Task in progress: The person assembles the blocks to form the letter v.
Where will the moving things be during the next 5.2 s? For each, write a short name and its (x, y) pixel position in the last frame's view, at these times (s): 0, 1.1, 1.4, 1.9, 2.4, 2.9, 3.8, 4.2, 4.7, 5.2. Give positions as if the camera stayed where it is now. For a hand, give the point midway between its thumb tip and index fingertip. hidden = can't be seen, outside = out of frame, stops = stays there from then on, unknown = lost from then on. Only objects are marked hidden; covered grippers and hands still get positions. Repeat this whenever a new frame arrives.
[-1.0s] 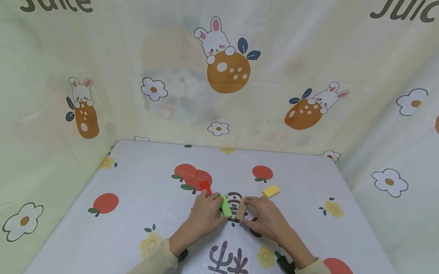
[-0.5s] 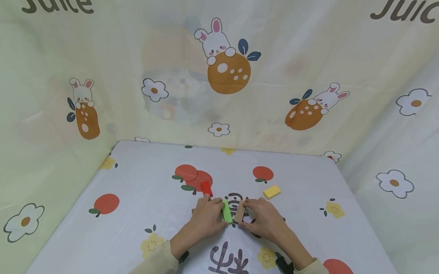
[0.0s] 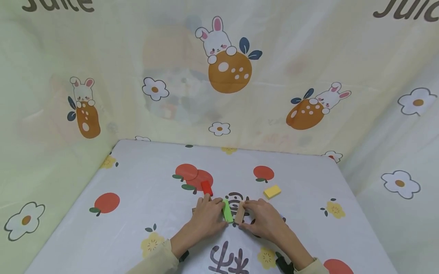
left hand: (233, 211) (233, 212) (237, 210) (240, 215) (244, 224) stops
right hand: (247, 213) (246, 213) (247, 210) (261, 195) (272, 189) (277, 190) stops

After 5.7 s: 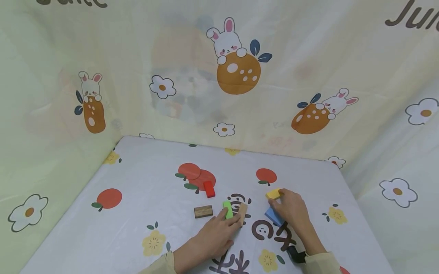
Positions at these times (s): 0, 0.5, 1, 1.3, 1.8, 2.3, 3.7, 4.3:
yellow block: (274, 194) (270, 192) (264, 192) (259, 191) (255, 191) (252, 191) (248, 196) (248, 195)
right hand: (281, 195) (278, 192) (271, 192) (266, 191) (262, 192) (260, 192) (256, 196) (255, 196)

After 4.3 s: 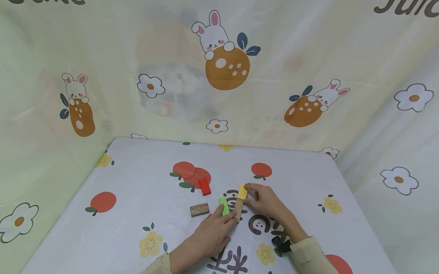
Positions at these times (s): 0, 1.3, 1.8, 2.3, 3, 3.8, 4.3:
right hand: (250, 192) (253, 192) (261, 196) (265, 201) (271, 210) (274, 209) (275, 209)

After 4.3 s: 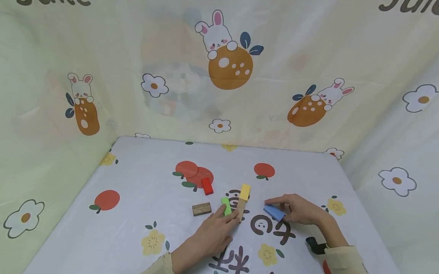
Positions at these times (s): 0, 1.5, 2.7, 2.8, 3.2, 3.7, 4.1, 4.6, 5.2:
blue block: (274, 212) (266, 199) (256, 185) (255, 184) (252, 180) (251, 178) stops
right hand: (278, 209) (272, 197) (262, 185) (261, 184) (259, 181) (257, 178) stops

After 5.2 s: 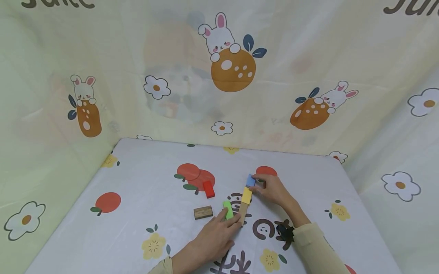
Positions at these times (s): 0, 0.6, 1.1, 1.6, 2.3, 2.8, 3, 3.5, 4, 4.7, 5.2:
right hand: (257, 182) (257, 182) (256, 181) (257, 182) (257, 182) (256, 182) (253, 186) (250, 196) (250, 200) stops

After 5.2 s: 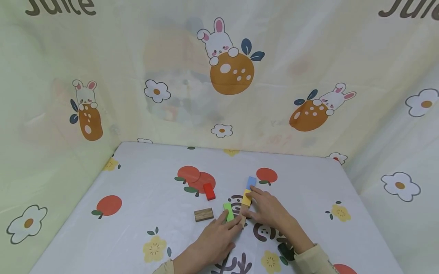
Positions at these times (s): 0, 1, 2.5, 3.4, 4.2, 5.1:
left hand: (247, 233) (242, 215) (226, 194) (220, 187) (216, 189) (216, 191)

